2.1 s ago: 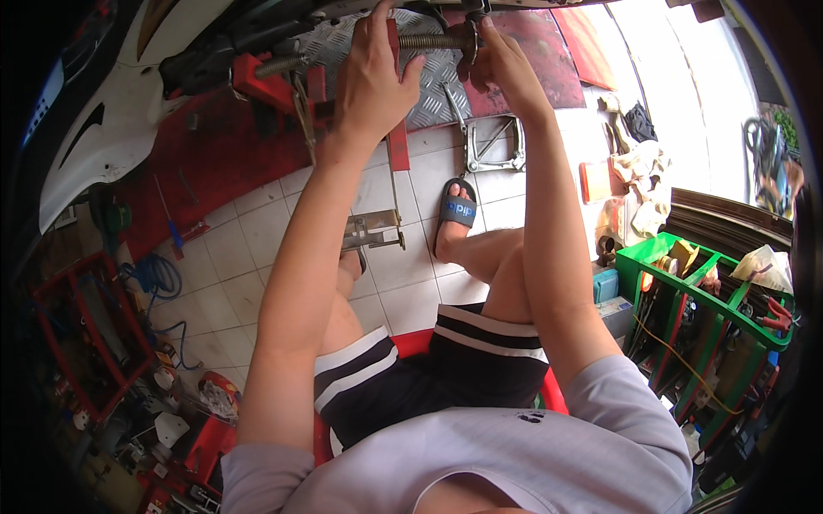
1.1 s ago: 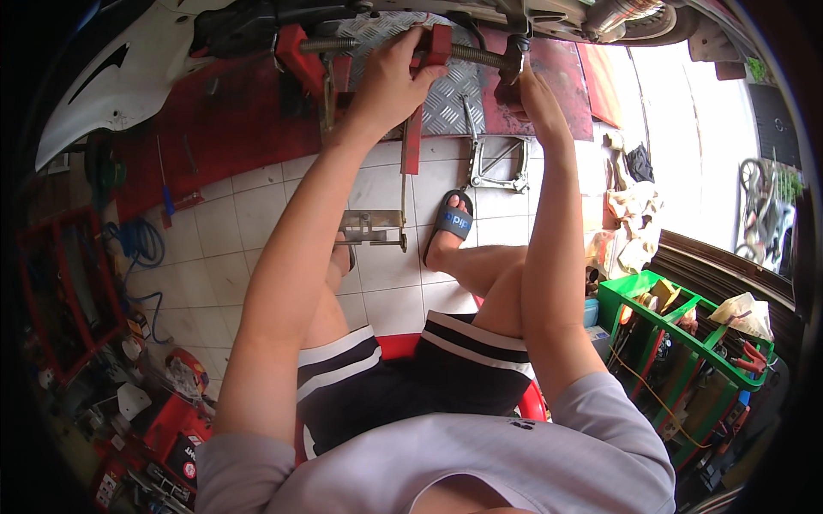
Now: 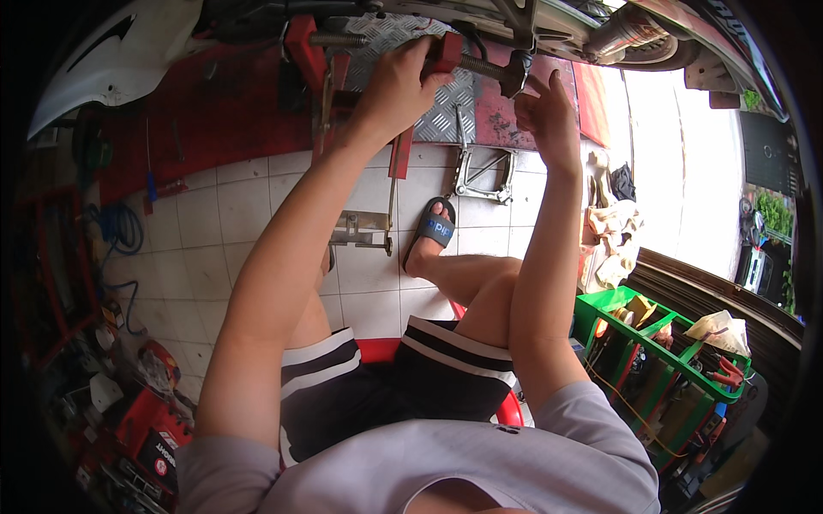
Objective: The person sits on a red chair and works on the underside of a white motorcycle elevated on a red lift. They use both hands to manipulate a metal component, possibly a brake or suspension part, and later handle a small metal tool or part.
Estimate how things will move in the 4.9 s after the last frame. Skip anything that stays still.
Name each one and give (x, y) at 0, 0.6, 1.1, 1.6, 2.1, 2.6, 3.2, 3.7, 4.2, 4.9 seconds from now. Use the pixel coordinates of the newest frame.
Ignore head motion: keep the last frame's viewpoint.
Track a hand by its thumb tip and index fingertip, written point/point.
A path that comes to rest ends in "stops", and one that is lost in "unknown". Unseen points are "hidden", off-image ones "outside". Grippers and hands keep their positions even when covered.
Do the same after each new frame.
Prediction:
red metal jack stand with pedal: (403, 139) (404, 138) (401, 140) (406, 140) (408, 136) (412, 138) (419, 133) stops
right hand: (554, 73)/(508, 88) (546, 72)/(503, 94) (545, 71)/(506, 87) (544, 76)/(510, 84) (526, 72)/(501, 70) (544, 80)/(506, 93) (553, 73)/(506, 86) (551, 73)/(508, 80) (546, 71)/(510, 90) (543, 76)/(499, 108)

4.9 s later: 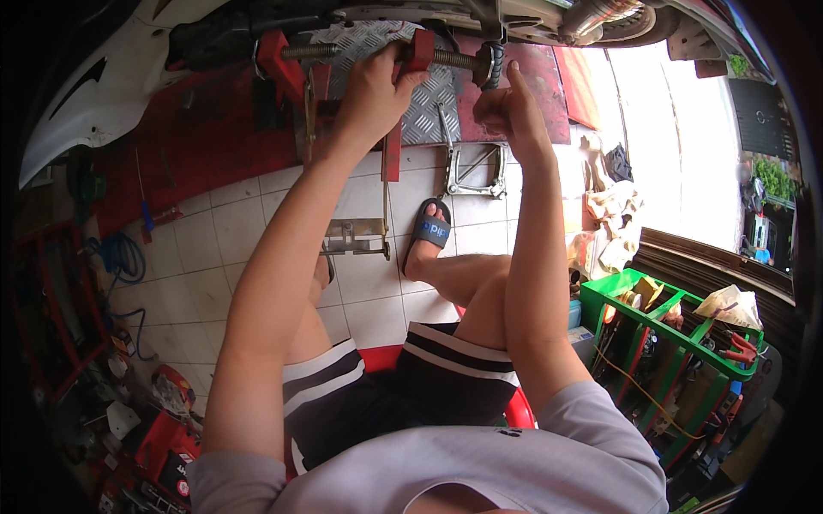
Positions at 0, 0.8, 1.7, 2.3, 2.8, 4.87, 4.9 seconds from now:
threaded screw with star knob: (457, 59) (453, 58) (470, 70) stops
left hand: (430, 72)/(415, 56) (431, 74)/(418, 54) (449, 81)/(438, 62) (450, 82)/(437, 62) (453, 82)/(438, 64) (449, 84)/(425, 84) (449, 84)/(426, 84)
right hand: (515, 64)/(474, 103) (530, 57)/(478, 68) (514, 72)/(482, 85) (535, 69)/(486, 89) (539, 69)/(492, 87) (542, 67)/(492, 79) (540, 67)/(490, 80)

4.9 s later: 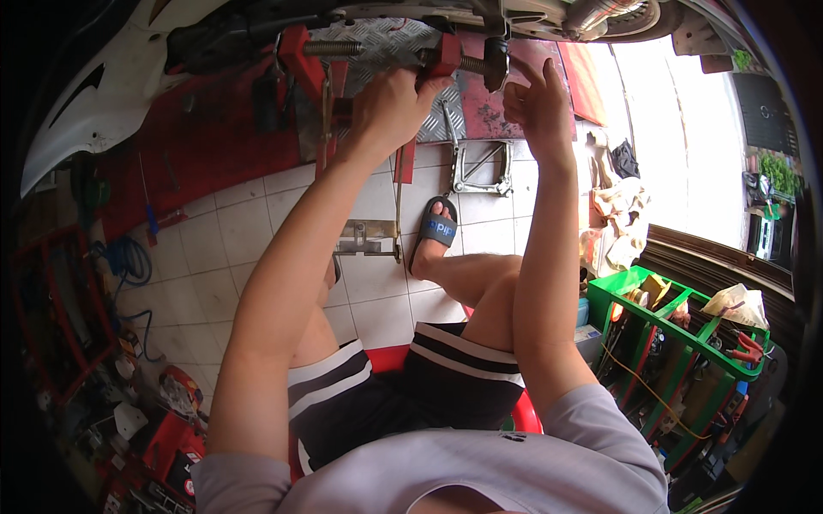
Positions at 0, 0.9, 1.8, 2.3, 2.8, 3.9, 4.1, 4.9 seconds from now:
red metal jack stand with pedal: (405, 149) (405, 150) (407, 148) (408, 146) (409, 129) stops
left hand: (450, 81)/(427, 81) (449, 81)/(424, 83) (450, 82)/(422, 85) (451, 82)/(422, 85) (415, 56)/(418, 55) (421, 51)/(426, 59) (420, 54)/(424, 59) (438, 77)/(426, 67)
right hand: (544, 62)/(493, 76) (539, 61)/(493, 87) (525, 63)/(483, 87) (537, 59)/(493, 89) (530, 60)/(494, 75) (523, 59)/(482, 77) stops

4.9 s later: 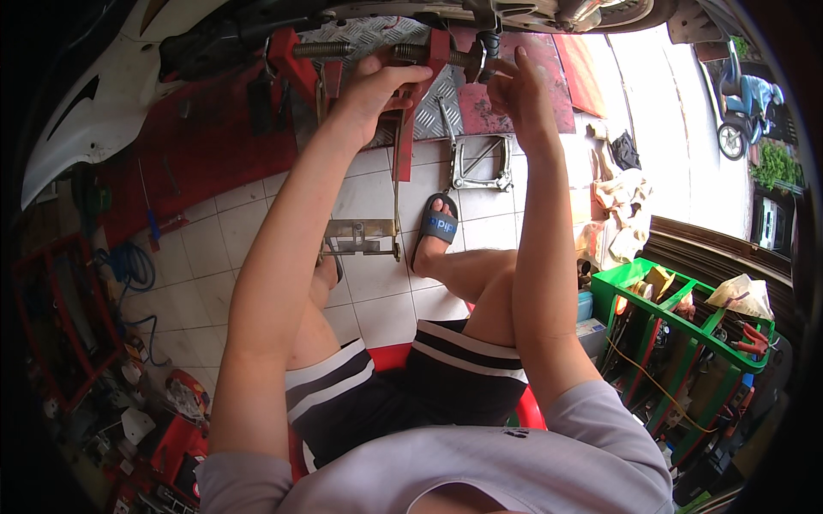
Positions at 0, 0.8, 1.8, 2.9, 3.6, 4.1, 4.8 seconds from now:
threaded screw with star knob: (450, 57) (436, 55) (426, 54) (422, 54) (417, 52) stops
right hand: (514, 52)/(474, 74) (511, 52)/(477, 80) (496, 55)/(471, 92) (504, 55)/(470, 87) (507, 49)/(466, 79) (513, 47)/(459, 68) (517, 45)/(463, 70)

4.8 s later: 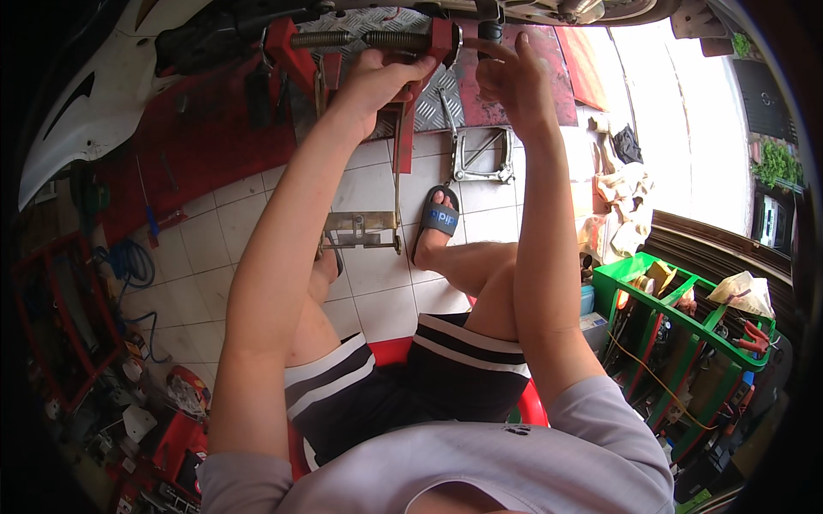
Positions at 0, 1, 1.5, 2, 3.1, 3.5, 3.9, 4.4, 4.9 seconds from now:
red metal jack stand with pedal: (405, 123) (403, 124) (403, 124) (411, 123) (425, 147) (416, 149) (413, 152) (421, 157) (422, 157)
left hand: (435, 64)/(426, 61) (435, 64)/(425, 55) (435, 63)/(426, 54) (426, 62)/(426, 57) (444, 56)/(433, 82) (391, 228)/(396, 194) (390, 225)/(396, 200) (397, 224)/(394, 200) (407, 215)/(397, 197)
right hand: (520, 36)/(465, 61) (496, 39)/(453, 48) (451, 50)/(443, 52) (454, 37)/(444, 63) (465, 32)/(454, 25) (446, 37)/(447, 36) (444, 43)/(448, 44) stops

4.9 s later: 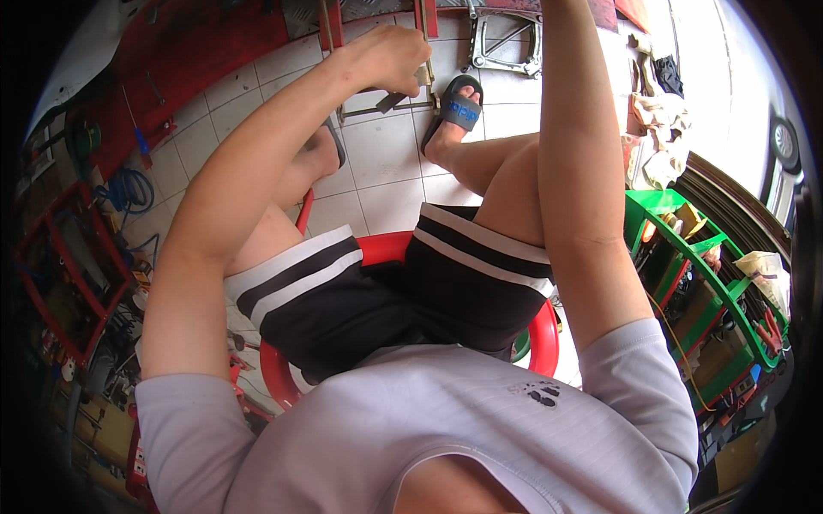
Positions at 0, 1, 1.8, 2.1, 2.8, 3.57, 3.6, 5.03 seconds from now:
red metal jack stand with pedal: (426, 19) (424, 22) (426, 25) (423, 26) (423, 27) (422, 26) (422, 26) outside
left hand: (410, 88)/(398, 68) (390, 111)/(383, 86) (364, 115)/(371, 97) (354, 110)/(372, 90) (371, 115)/(392, 80) (383, 97)/(395, 81) (383, 95)/(394, 80) (400, 96)/(406, 64)

